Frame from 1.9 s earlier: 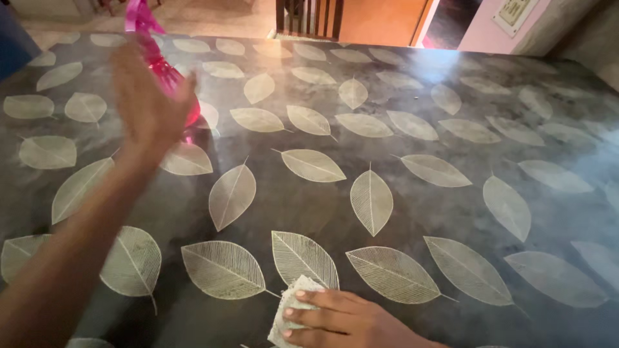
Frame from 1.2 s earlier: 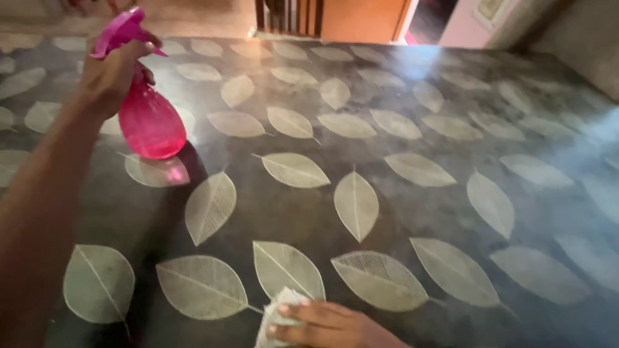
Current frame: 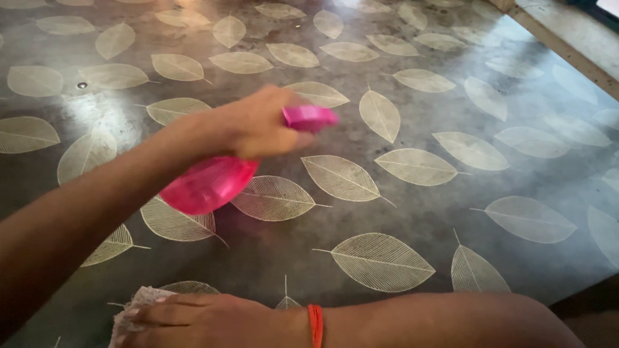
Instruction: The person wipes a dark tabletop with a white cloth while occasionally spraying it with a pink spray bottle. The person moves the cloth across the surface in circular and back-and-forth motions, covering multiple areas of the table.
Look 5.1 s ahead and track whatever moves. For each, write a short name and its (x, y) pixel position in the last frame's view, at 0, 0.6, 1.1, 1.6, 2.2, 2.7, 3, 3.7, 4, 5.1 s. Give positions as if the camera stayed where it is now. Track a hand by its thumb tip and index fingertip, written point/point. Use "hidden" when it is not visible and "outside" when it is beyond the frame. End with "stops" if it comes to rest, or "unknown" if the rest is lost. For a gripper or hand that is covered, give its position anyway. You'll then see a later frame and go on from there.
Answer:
pink spray bottle: (227, 166) (227, 156) (224, 167) (208, 199) (168, 216) (69, 172) (83, 168) (83, 162) (88, 158) (74, 156)
white cloth: (137, 314) (142, 305) (138, 305) (135, 312) (168, 306) (373, 208) (388, 201) (282, 224) (212, 259) (253, 309)
left hand: (308, 141)/(298, 138) (293, 114)/(275, 118) (336, 157)/(283, 177) (323, 196)/(274, 213) (252, 178)/(282, 178) (50, 100)/(71, 68) (127, 179)/(102, 119) (145, 216)/(84, 143) (145, 205)/(59, 169) (143, 230)/(126, 222)
right hand: outside/(127, 341) (173, 347)/(138, 327) (167, 347)/(133, 325) outside/(128, 341) outside/(156, 339) (380, 238)/(361, 204) (390, 222)/(383, 185) (266, 301)/(271, 211) outside/(195, 259) outside/(229, 318)

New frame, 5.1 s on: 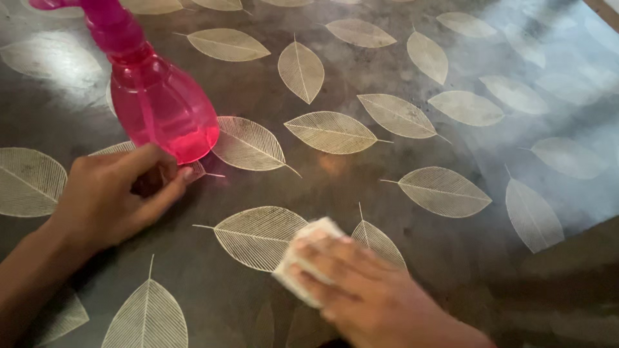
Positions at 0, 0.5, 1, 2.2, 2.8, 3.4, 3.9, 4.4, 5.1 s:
white cloth: (309, 259) (469, 190) (429, 134) hidden (376, 246) (495, 174) (442, 86) (408, 51) (364, 77)
left hand: (187, 179)/(169, 171) (187, 191)/(169, 180) (191, 192)/(173, 180) (175, 170)/(175, 175) (184, 189)/(176, 180) (185, 198)/(174, 193) (193, 202)/(180, 197) (202, 177)/(189, 181) (304, 157)/(294, 107)
right hand: (322, 310)/(289, 266) (471, 210)/(462, 168) (423, 160)/(423, 120) unknown

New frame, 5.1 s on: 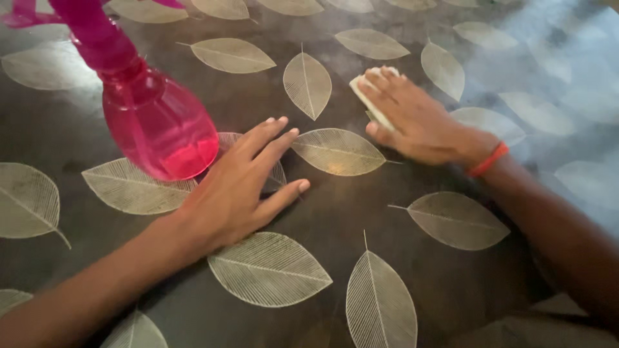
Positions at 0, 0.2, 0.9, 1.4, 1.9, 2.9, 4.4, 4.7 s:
white cloth: (372, 92) (358, 101) (352, 101) (366, 81) (405, 65) (359, 48) (432, 35) (382, 20)
left hand: (303, 186)/(293, 129) (299, 188)/(290, 133) (292, 189)/(292, 142) (293, 188)/(293, 141) (294, 189)/(294, 143) (300, 192)/(296, 146) (302, 193)/(299, 147) (308, 193)/(304, 146)
right hand: (371, 123)/(363, 78) (365, 138)/(346, 97) (355, 135)/(340, 108) (364, 112)/(357, 89) (396, 92)/(397, 74) (368, 68)/(353, 54) (411, 56)/(422, 59) (374, 38)/(370, 27)

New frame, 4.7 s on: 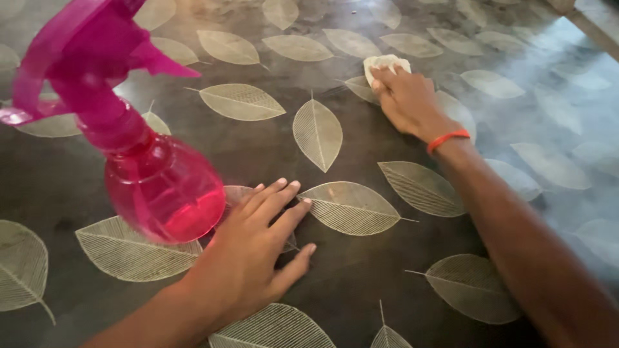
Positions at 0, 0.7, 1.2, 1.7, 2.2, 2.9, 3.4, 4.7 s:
white cloth: (384, 70) (316, 94) (336, 79) (335, 88) (318, 99) (376, 76) (354, 69) (403, 96)
right hand: (376, 86)/(372, 74) (319, 116)/(308, 98) (334, 93)/(326, 79) (337, 100)/(330, 89) (326, 120)/(313, 103) (371, 83)/(377, 78) (353, 77)/(346, 63) (394, 102)/(388, 85)

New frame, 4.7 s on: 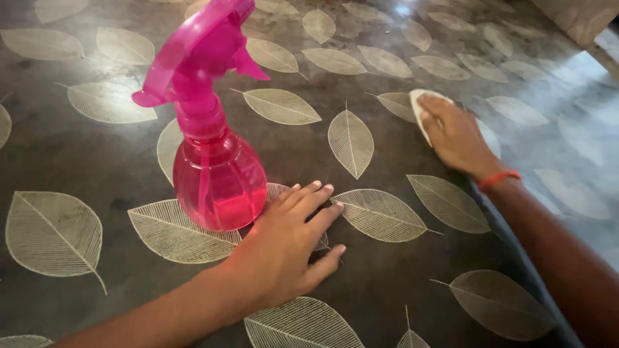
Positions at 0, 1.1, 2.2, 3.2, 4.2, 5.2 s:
white cloth: (427, 108) (301, 141) (374, 196) (392, 173) (348, 202) (480, 136)
left hand: (338, 253)/(336, 203) (332, 262)/(332, 230) (333, 257)/(338, 209) (328, 257)/(331, 227) (339, 273)/(342, 246) (449, 225)/(441, 166)
right hand: (419, 113)/(414, 97) (306, 160)/(291, 143) (381, 222)/(361, 194) (396, 194)/(376, 165) (365, 226)/(339, 202) (487, 143)/(472, 126)

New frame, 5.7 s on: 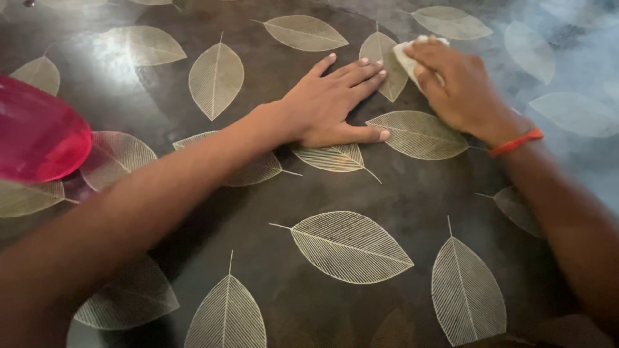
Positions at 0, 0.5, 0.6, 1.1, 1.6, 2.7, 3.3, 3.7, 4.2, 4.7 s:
white cloth: (414, 58) (427, 51) (412, 57) (390, 28) (402, 29) (341, 9) (412, 20) (443, 71) (464, 123) (426, 144)
left hand: (382, 139)/(379, 71) (381, 136)/(378, 74) (380, 135)/(378, 72) (384, 142)/(386, 76) (384, 144)/(386, 77) (388, 146)/(391, 86) (385, 144)/(390, 85) (383, 139)/(382, 85) (384, 140)/(383, 85) (388, 139)/(381, 73)
right hand: (417, 69)/(405, 49) (426, 59)/(416, 41) (420, 66)/(407, 48) (394, 38)/(383, 16) (406, 42)/(399, 17) (347, 19)/(334, 2) (415, 30)/(407, 9) (451, 87)/(439, 58) (473, 159)/(456, 113) (435, 182)/(415, 136)

